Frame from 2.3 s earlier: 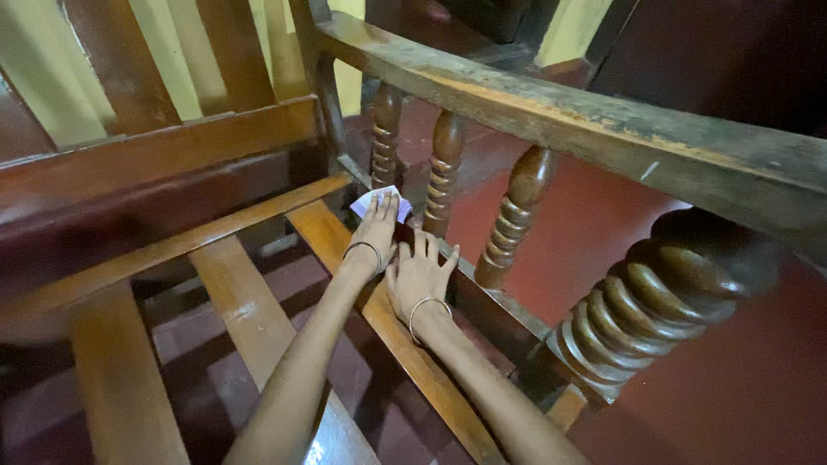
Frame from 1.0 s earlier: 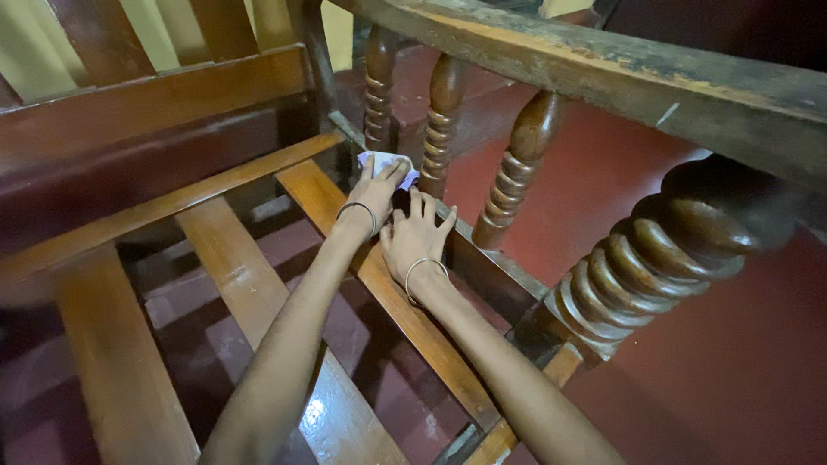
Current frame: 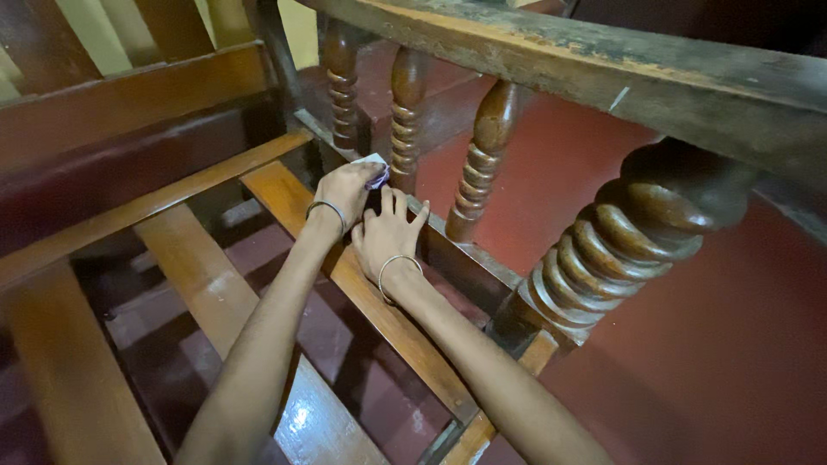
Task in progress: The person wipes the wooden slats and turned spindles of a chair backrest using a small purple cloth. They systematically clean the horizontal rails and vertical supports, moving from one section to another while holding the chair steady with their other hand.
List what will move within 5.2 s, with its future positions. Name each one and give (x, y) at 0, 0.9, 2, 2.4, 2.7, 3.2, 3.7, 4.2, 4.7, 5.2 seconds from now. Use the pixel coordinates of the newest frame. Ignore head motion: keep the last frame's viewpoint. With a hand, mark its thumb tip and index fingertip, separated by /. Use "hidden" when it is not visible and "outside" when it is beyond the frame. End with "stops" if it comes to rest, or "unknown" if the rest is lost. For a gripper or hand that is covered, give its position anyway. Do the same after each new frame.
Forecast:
left hand: (362, 185)/(378, 169) (360, 202)/(379, 168) (379, 181)/(381, 167) (378, 184)/(376, 167) (373, 178)/(368, 158) (370, 182)/(378, 163) (368, 189)/(381, 167) (361, 198)/(381, 167) (360, 201)/(379, 168) (364, 192)/(381, 169)

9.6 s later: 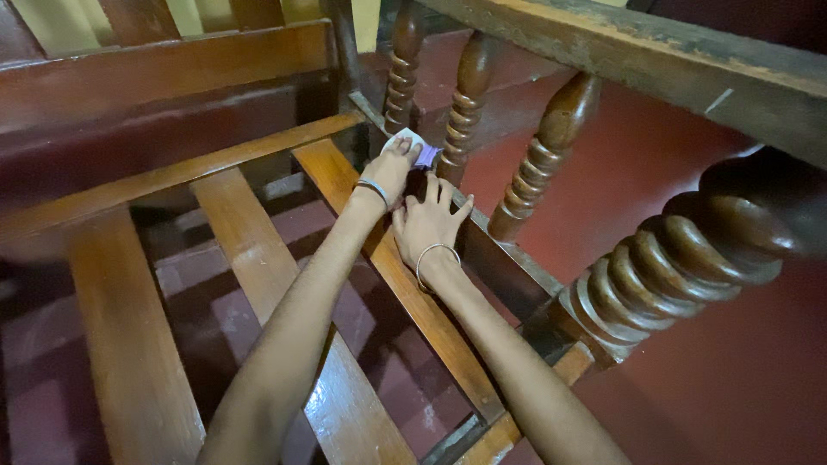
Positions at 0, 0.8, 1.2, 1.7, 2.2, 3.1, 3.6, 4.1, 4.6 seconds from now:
small purple and white cloth: (412, 147) (415, 149) (414, 149) (412, 148) (430, 88) (479, 56) (480, 60) (455, 121) (462, 128)
left hand: (397, 191)/(415, 150) (394, 196)/(421, 149) (395, 188)/(416, 151) (400, 187)/(409, 148) (438, 89)/(444, 120) (476, 64)/(475, 60) (482, 84)/(458, 44) (464, 147)/(454, 133) (452, 148)/(459, 113)
right hand: (399, 210)/(412, 204) (400, 213)/(412, 206) (400, 214)/(412, 207) (401, 214)/(413, 207) (422, 213)/(450, 187) (425, 186)/(483, 149) (425, 207)/(464, 167) (425, 206)/(461, 167) (418, 206)/(445, 166)

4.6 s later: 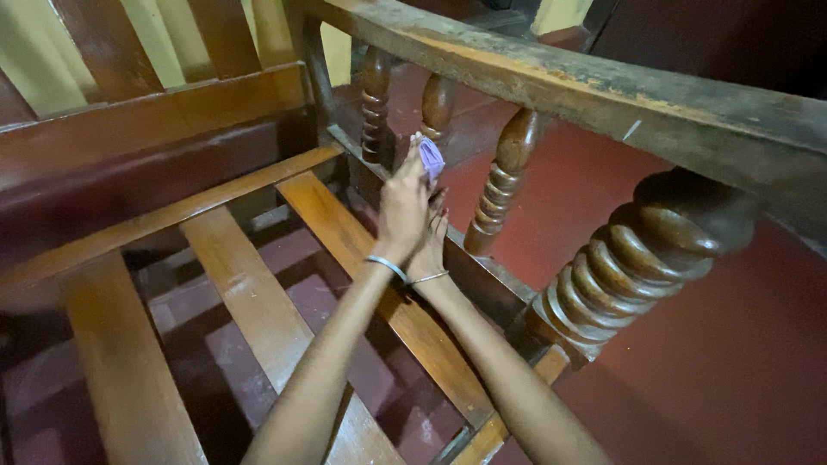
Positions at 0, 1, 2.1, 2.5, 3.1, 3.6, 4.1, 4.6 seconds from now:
small purple and white cloth: (429, 158) (422, 162) (446, 177) (448, 168) (432, 174) (417, 161) (409, 170) (397, 207)
left hand: (422, 176)/(425, 144) (412, 166)/(411, 150) (388, 165)/(397, 156) (385, 165)/(393, 156) (385, 167)/(394, 160) (389, 165)/(396, 157) (387, 161)/(393, 152) (385, 162)/(388, 156)
right hand: (398, 229)/(420, 190) (401, 198)/(434, 164) (442, 212)/(452, 167) (444, 190)/(449, 167) (432, 187)/(441, 168) (430, 189)/(424, 149) (423, 194)/(410, 156) (411, 221)/(407, 207)

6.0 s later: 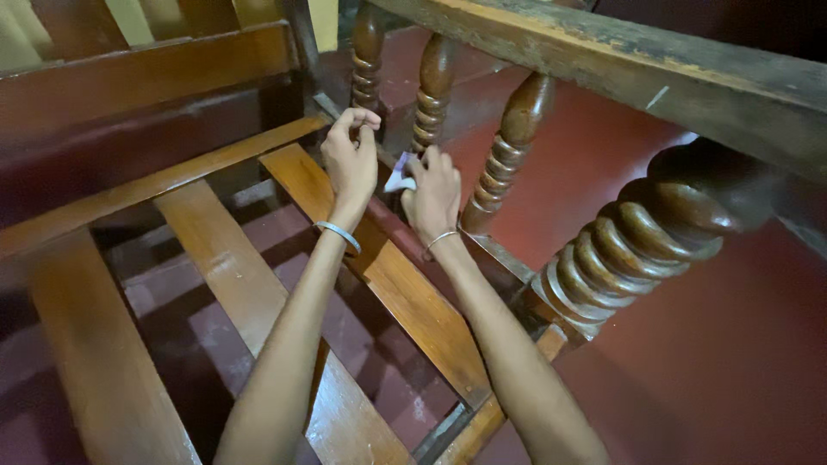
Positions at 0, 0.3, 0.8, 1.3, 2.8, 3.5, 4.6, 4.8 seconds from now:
small purple and white cloth: (399, 174) (421, 117) (445, 150) (422, 179) (456, 152) (523, 128) (508, 144) (509, 132)
left hand: (364, 124)/(372, 118) (366, 124)/(373, 118) (373, 128)/(380, 126) (376, 130)/(382, 129) (442, 135)/(447, 128) (534, 141)/(502, 97) (527, 156)/(493, 119) (531, 141)/(493, 110)
right hand: (415, 194)/(409, 165) (431, 169)/(432, 107) (441, 170)/(445, 160) (406, 215)/(428, 193) (629, 87)/(664, 28) (608, 98)/(655, 39) (604, 95)/(658, 29) (603, 97)/(657, 31)

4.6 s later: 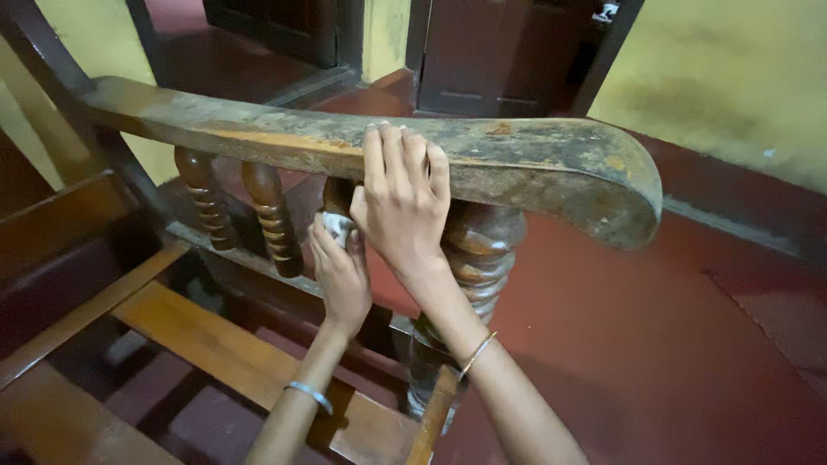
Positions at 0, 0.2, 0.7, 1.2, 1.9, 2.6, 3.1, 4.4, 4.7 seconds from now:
small purple and white cloth: (337, 229) (334, 219) (336, 225) (324, 210) (337, 199) (345, 233) (298, 252) (334, 242) (339, 243)
left hand: (354, 234)/(318, 213) (353, 222)/(314, 205) (359, 228)/(314, 210) (318, 174)/(343, 165) (354, 197)/(342, 209) (362, 245)/(308, 199) (315, 233)/(288, 231) (349, 280)/(340, 237) (361, 283)/(366, 246)
right hand: (374, 181)/(382, 130) (375, 182)/(383, 131) (370, 177)/(378, 123) (373, 177)/(379, 127) (374, 177)/(381, 125) (374, 182)/(379, 127) (372, 181)/(376, 126) (380, 191)/(398, 143) (379, 193)/(397, 143)

